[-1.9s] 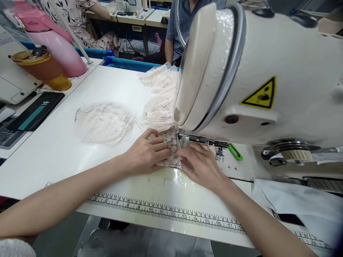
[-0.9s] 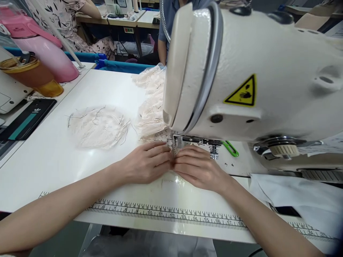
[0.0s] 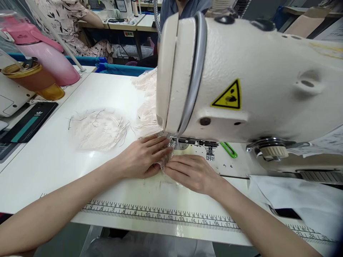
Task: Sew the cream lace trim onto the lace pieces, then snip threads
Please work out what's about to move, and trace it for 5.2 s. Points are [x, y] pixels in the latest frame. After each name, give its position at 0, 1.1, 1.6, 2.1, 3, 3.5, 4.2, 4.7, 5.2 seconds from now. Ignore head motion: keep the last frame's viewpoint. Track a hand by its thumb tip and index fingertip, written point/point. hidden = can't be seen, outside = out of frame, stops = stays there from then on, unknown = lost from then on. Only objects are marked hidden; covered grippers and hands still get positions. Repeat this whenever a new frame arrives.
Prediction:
cream lace piece: [158, 138] [159, 136] [157, 134] [152, 132] [150, 129] [150, 128] [149, 127] [148, 126] [149, 125]
left hand: [160, 162]/[173, 150] [164, 160]/[173, 147] [165, 163]/[174, 147] [168, 158]/[168, 155] [164, 150]/[167, 147] [162, 152]/[170, 145] [164, 151]/[171, 144] stops
right hand: [171, 169]/[167, 170] [180, 161]/[172, 163] [180, 156]/[178, 156] [179, 158]/[174, 160] [177, 155]/[169, 154] [179, 151]/[173, 150] [181, 148]/[176, 142] [177, 155]/[174, 148] [175, 155]/[173, 147]

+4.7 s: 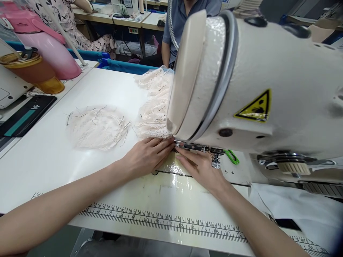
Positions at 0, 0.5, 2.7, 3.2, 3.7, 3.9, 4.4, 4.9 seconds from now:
cream lace piece: [98, 127] [98, 127] [97, 129] [98, 130] outside outside [156, 185] [163, 177]
left hand: [167, 153]/[173, 146] [168, 153]/[172, 146] [100, 136]/[106, 138] [100, 132]/[103, 136] outside outside [155, 153]/[155, 147] [177, 170]/[179, 152]
right hand: [179, 158]/[176, 150] [177, 159]/[174, 150] [183, 155]/[184, 146] [184, 156]/[182, 149] [184, 156]/[181, 147] [183, 154]/[182, 147] [193, 146]/[191, 157] [188, 150]/[179, 148]

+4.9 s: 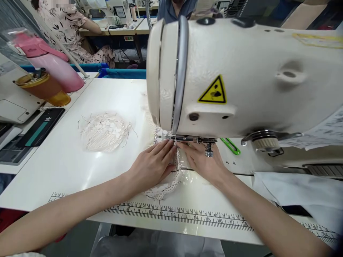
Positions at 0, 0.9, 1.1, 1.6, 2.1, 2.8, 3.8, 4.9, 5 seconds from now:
cream lace piece: [163, 171] [165, 170] [165, 169] [164, 158] [163, 156] [163, 149] [161, 146] [158, 142] [158, 142]
left hand: [176, 164]/[178, 147] [177, 162]/[177, 145] [177, 162]/[177, 145] [171, 198]/[167, 194] [148, 179]/[159, 176] [169, 165]/[171, 167] [165, 162]/[172, 162] [163, 157]/[166, 156] [162, 156]/[166, 155]
right hand: [186, 145]/[178, 143] [182, 148]/[175, 142] [184, 149]/[175, 141] [193, 157]/[183, 164] [181, 170]/[180, 163] [177, 171]/[174, 160] [181, 159]/[175, 160] [176, 161]/[166, 159] [175, 160]/[166, 158]

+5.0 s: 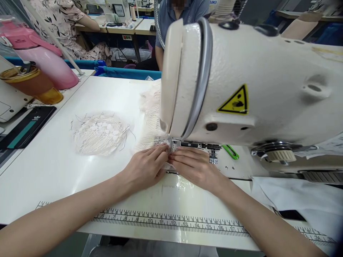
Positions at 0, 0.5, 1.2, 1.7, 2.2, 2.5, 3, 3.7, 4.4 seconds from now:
left hand: [163, 161]/[166, 160] [166, 159]/[167, 156] [168, 162]/[174, 150] [167, 161]/[175, 149] [162, 158]/[172, 152] [162, 159]/[171, 150] [162, 160]/[169, 150] [166, 161]/[171, 148] [169, 162]/[176, 151]
right hand: [176, 165]/[166, 163] [177, 161]/[169, 161] [183, 155]/[175, 152] [183, 154]/[175, 150] [182, 157]/[172, 155] [181, 158]/[172, 159] [179, 160]/[171, 161] [182, 158]/[173, 157] [183, 153]/[177, 152]

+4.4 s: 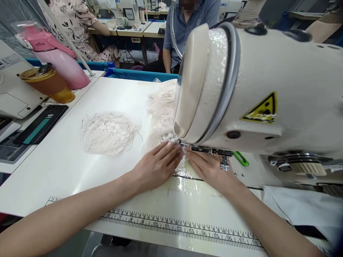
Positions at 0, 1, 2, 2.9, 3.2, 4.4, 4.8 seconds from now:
cream lace piece: [167, 144] [166, 140] [164, 137] [165, 138] [165, 139] [161, 136] [161, 133]
left hand: [176, 166]/[182, 154] [172, 162]/[180, 153] [175, 161]/[179, 150] [175, 162]/[180, 150] [173, 163]/[180, 153] [172, 160]/[175, 147] [174, 159]/[176, 144]
right hand: [190, 157]/[184, 155] [186, 162]/[179, 163] [189, 160]/[178, 160] [188, 155]/[184, 149] [187, 163]/[185, 155] [184, 162]/[182, 151] [191, 158]/[185, 149]

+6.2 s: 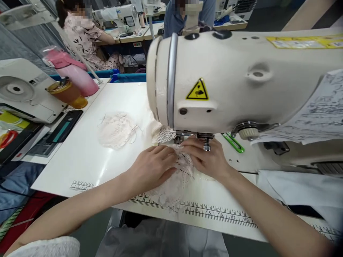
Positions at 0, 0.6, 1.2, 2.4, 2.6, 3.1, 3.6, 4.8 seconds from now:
cream lace piece: [170, 177] [169, 172] [165, 164] [164, 161] [166, 156] [167, 151] stops
left hand: [176, 166]/[177, 158] [176, 158]/[181, 147] [172, 151]/[179, 142] [171, 150]/[180, 141] [168, 174]/[173, 160] [156, 160]/[160, 158] [166, 147]/[168, 153] [166, 154]/[178, 145]
right hand: [194, 147]/[182, 149] [194, 148]/[182, 148] [188, 148]/[178, 141] [189, 146]/[179, 144] [194, 148]/[181, 145] [187, 151]/[180, 152] [186, 150]/[180, 153] unknown

